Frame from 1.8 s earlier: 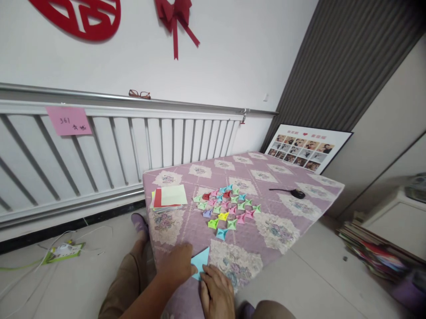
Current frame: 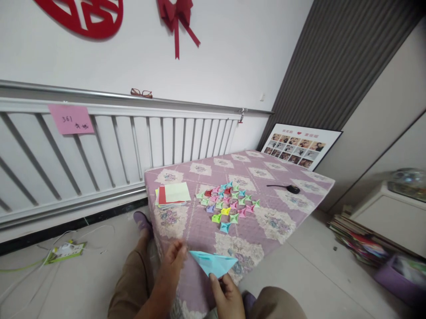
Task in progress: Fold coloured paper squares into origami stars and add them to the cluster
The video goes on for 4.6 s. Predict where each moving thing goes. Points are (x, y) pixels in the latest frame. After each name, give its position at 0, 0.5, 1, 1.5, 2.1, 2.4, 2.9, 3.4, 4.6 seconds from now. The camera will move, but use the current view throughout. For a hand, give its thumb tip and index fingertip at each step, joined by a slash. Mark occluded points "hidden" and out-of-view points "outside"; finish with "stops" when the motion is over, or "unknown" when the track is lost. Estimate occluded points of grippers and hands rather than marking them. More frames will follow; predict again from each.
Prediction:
light blue origami paper: (214, 264) (205, 268) (194, 269) (193, 282) (199, 276) (196, 274) (198, 282) (198, 285) (196, 282)
left hand: (188, 250)/(188, 246) (200, 273)/(201, 278) (190, 270)/(189, 276) (190, 283)/(193, 286) (196, 279)/(194, 275) (196, 274)/(200, 274) (195, 277)/(196, 274) (191, 276)/(192, 272) (186, 270)/(196, 267)
right hand: (210, 274)/(206, 277) (202, 279)/(199, 285) (220, 270)/(218, 267) (203, 290)/(200, 293) (203, 281)/(199, 287) (205, 280)/(203, 288) (207, 278)/(204, 283) (208, 280)/(204, 269) (208, 278)/(201, 271)

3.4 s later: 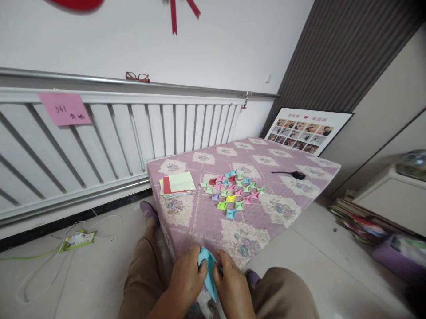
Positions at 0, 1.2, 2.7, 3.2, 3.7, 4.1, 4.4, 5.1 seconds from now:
light blue origami paper: (208, 269) (206, 265) (206, 263) (206, 263) (202, 259) (199, 262) (199, 264) (204, 263)
left hand: (202, 261)/(202, 257) (196, 255)/(205, 252) (199, 280)/(208, 271) (201, 287)/(208, 279) (204, 318)/(207, 280) (202, 300)/(204, 283) (200, 292)/(204, 281) (197, 295)/(206, 277)
right hand: (218, 264)/(213, 254) (217, 262)/(210, 256) (215, 278)/(207, 263) (215, 275)/(207, 266) (209, 273)/(203, 260) (198, 283)/(197, 256) (196, 287)/(197, 255) (216, 266)/(211, 260)

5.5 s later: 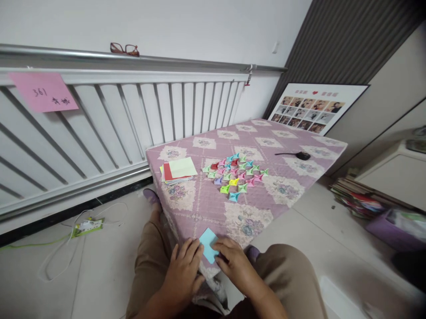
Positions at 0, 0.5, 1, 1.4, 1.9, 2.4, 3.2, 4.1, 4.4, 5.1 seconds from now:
left hand: (199, 272)/(205, 248) (206, 258)/(208, 253) (204, 254)/(208, 251) (205, 253)/(209, 250) (203, 249)/(209, 248) (203, 247)/(208, 248) (205, 248)/(208, 247) (199, 241)/(197, 244) (200, 239)/(197, 243) (205, 245)/(208, 244)
right hand: (218, 257)/(210, 249) (217, 256)/(210, 251) (218, 259)/(210, 249) (215, 257)/(211, 250) (214, 255)/(210, 250) (214, 257)/(211, 250) (216, 246)/(214, 252) (218, 240)/(221, 247) (217, 238)/(222, 245) (221, 236)/(220, 240)

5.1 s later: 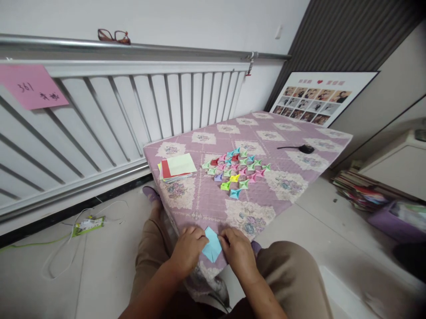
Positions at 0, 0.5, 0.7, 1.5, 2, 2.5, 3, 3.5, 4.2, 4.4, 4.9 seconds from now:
left hand: (206, 244)/(209, 244) (206, 258)/(210, 249) (207, 254)/(209, 248) (201, 238)/(204, 233) (204, 246)/(210, 242) (203, 253)/(211, 243) (208, 257)/(211, 244) (203, 242)/(209, 243) (203, 241)/(204, 246) (205, 239)/(204, 244) (205, 238)/(205, 242)
right hand: (221, 235)/(221, 239) (222, 246)/(210, 242) (223, 247)/(211, 242) (210, 236)/(214, 237) (210, 228)/(214, 230) (215, 244)/(215, 241) (216, 255)/(212, 246) (216, 253)/(212, 242) (220, 242)/(219, 249) (219, 241)/(215, 242) (218, 241)/(218, 244)

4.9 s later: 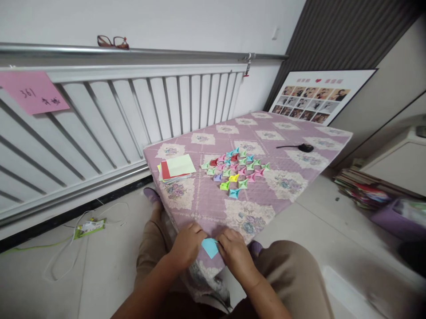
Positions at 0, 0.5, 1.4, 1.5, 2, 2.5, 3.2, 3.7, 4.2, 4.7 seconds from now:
light blue origami paper: (210, 246) (211, 248) (211, 245) (211, 246) (207, 245) (207, 247) (204, 243) (207, 261) (207, 270) (208, 269)
left hand: (204, 238)/(204, 242) (204, 251)/(211, 241) (202, 263)/(213, 253) (201, 263)/(213, 253) (200, 262)/(213, 254) (198, 268)/(211, 259) (206, 249)/(207, 253) (205, 256)/(204, 260) (203, 265)/(203, 266) (203, 264)/(201, 267)
right hand: (217, 241)/(217, 243) (221, 252)/(210, 242) (224, 257)/(218, 246) (224, 251)/(219, 246) (216, 244)/(217, 242) (212, 242)/(212, 245) (208, 245)/(212, 255) (211, 255)/(211, 263) (211, 269)/(208, 267) (207, 256)/(209, 260)

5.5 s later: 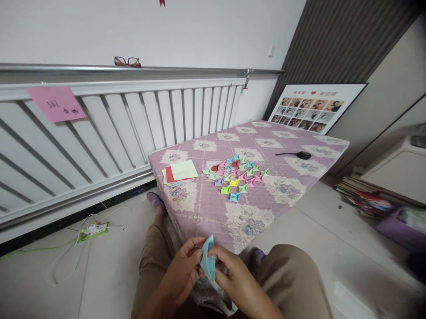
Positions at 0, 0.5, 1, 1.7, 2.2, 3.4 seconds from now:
light blue origami paper: (208, 259) (215, 263) (219, 266) (214, 259) (214, 262) (210, 254)
left hand: (204, 251)/(206, 242) (209, 266)/(214, 242) (216, 268)/(207, 263) (214, 264)/(212, 263) (215, 271)/(215, 267) (212, 263)/(210, 253)
right hand: (210, 268)/(205, 266) (214, 269)/(217, 272) (219, 269)/(215, 273) (218, 262)/(214, 265) (219, 263)/(216, 267) (217, 260)/(216, 264)

